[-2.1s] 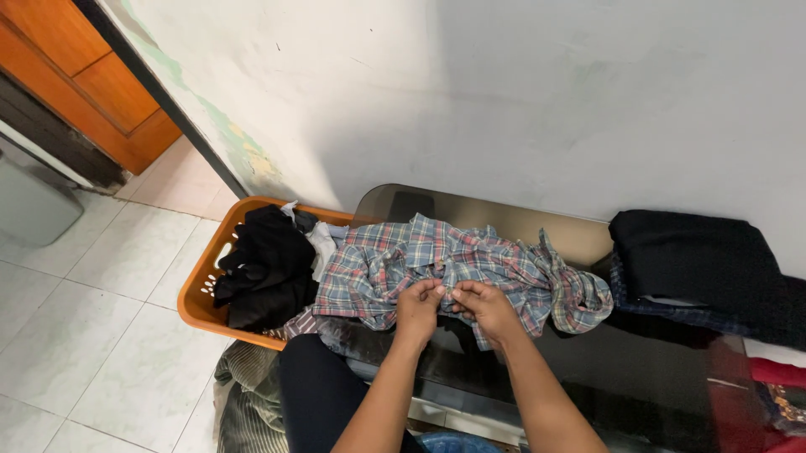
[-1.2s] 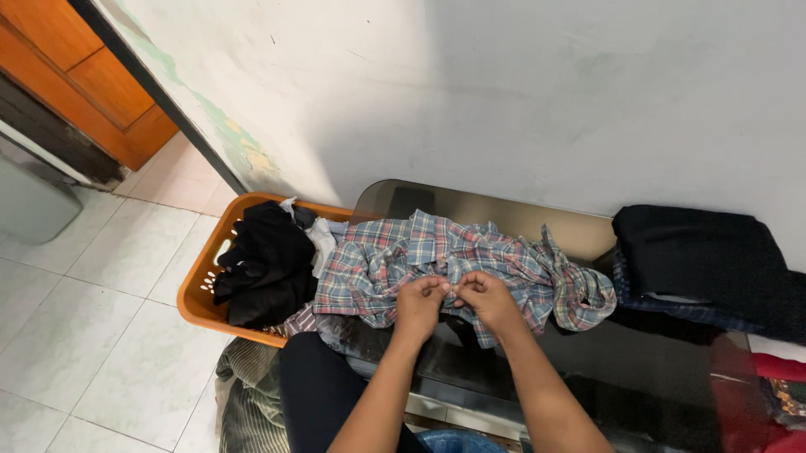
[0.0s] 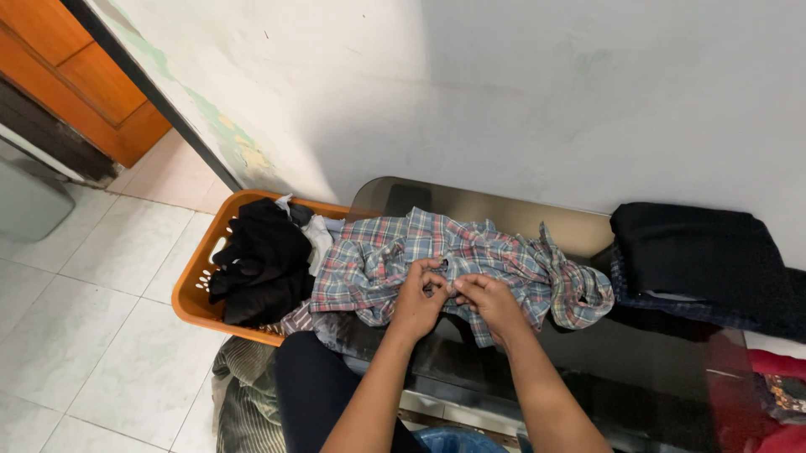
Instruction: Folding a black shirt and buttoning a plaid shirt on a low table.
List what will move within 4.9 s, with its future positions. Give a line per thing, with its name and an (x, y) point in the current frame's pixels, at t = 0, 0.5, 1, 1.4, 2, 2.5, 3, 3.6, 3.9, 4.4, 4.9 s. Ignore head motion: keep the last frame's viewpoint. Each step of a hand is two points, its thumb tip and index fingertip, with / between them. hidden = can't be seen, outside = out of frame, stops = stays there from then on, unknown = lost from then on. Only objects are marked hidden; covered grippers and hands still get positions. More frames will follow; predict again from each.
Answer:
blue and red plaid shirt: (455, 266) (457, 269) (459, 274) (454, 223) (447, 237) (453, 251) (446, 251) stops
left hand: (451, 289)/(439, 267) (414, 268)/(410, 254) (406, 262)/(402, 246) (382, 176)/(372, 162) (359, 257)/(352, 254) (430, 292)/(423, 285) (404, 279)/(405, 278) (449, 286)/(446, 288) stops
right hand: (462, 283)/(456, 285) (499, 274)/(497, 270) (497, 243)/(500, 234) (520, 180)/(529, 163) (494, 277)/(498, 273) (492, 299)/(504, 277) (464, 289)/(471, 284) (460, 286)/(463, 282) (458, 290)/(458, 288) (455, 290)/(453, 289) (454, 282)/(452, 288)

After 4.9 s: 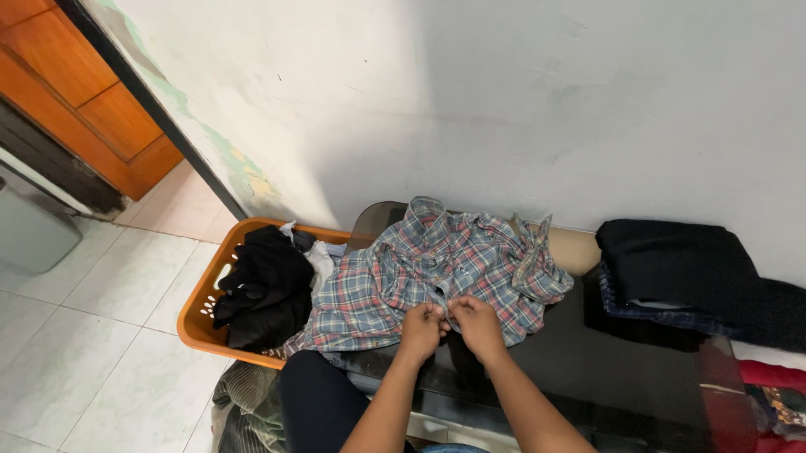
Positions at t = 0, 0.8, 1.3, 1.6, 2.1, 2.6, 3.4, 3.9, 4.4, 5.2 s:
left hand: (441, 308)/(446, 313) (442, 305)/(445, 310) (442, 305)/(445, 310) (440, 304)/(443, 309) (442, 311)/(448, 316) (445, 300)/(449, 309) (440, 302)/(444, 309) (444, 300)/(445, 308) (443, 297)/(443, 301) (404, 331)/(402, 327)
right hand: (450, 302)/(449, 307) (453, 310)/(454, 309) (449, 311)/(451, 308) (456, 308)/(450, 306) (453, 310)/(454, 310) (454, 306)/(458, 305) (451, 310)/(451, 304) (452, 305)/(457, 303) (452, 299)/(451, 308) (469, 342)/(476, 341)

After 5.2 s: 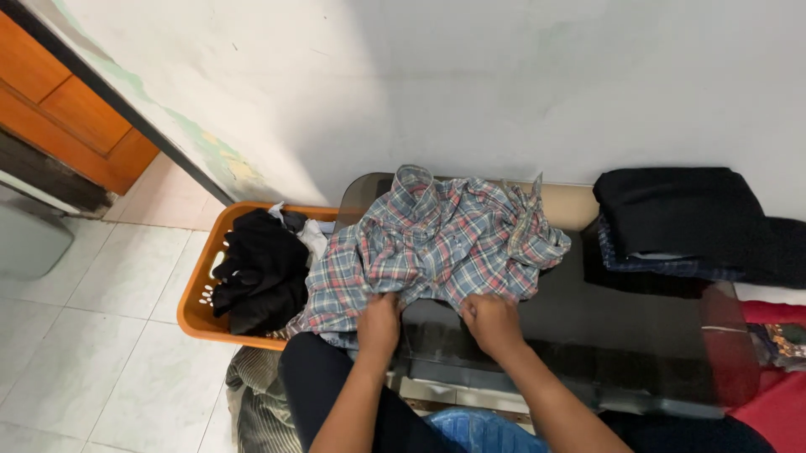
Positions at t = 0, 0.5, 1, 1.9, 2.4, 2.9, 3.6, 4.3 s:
blue and red plaid shirt: (432, 248) (432, 253) (427, 257) stops
left hand: (395, 307)/(394, 303) (405, 305)/(399, 305) (431, 310)/(436, 314) (442, 305)/(446, 305) (444, 306)/(448, 308) (444, 304)/(448, 303) (440, 301)/(443, 308) (406, 281)/(405, 281)
right hand: (462, 312)/(468, 311) (462, 316)/(465, 314) (452, 314)/(450, 314) (451, 308)/(450, 303) (454, 309)/(450, 305) (451, 306)/(455, 302) (445, 312)/(450, 304) (485, 283)/(486, 280)

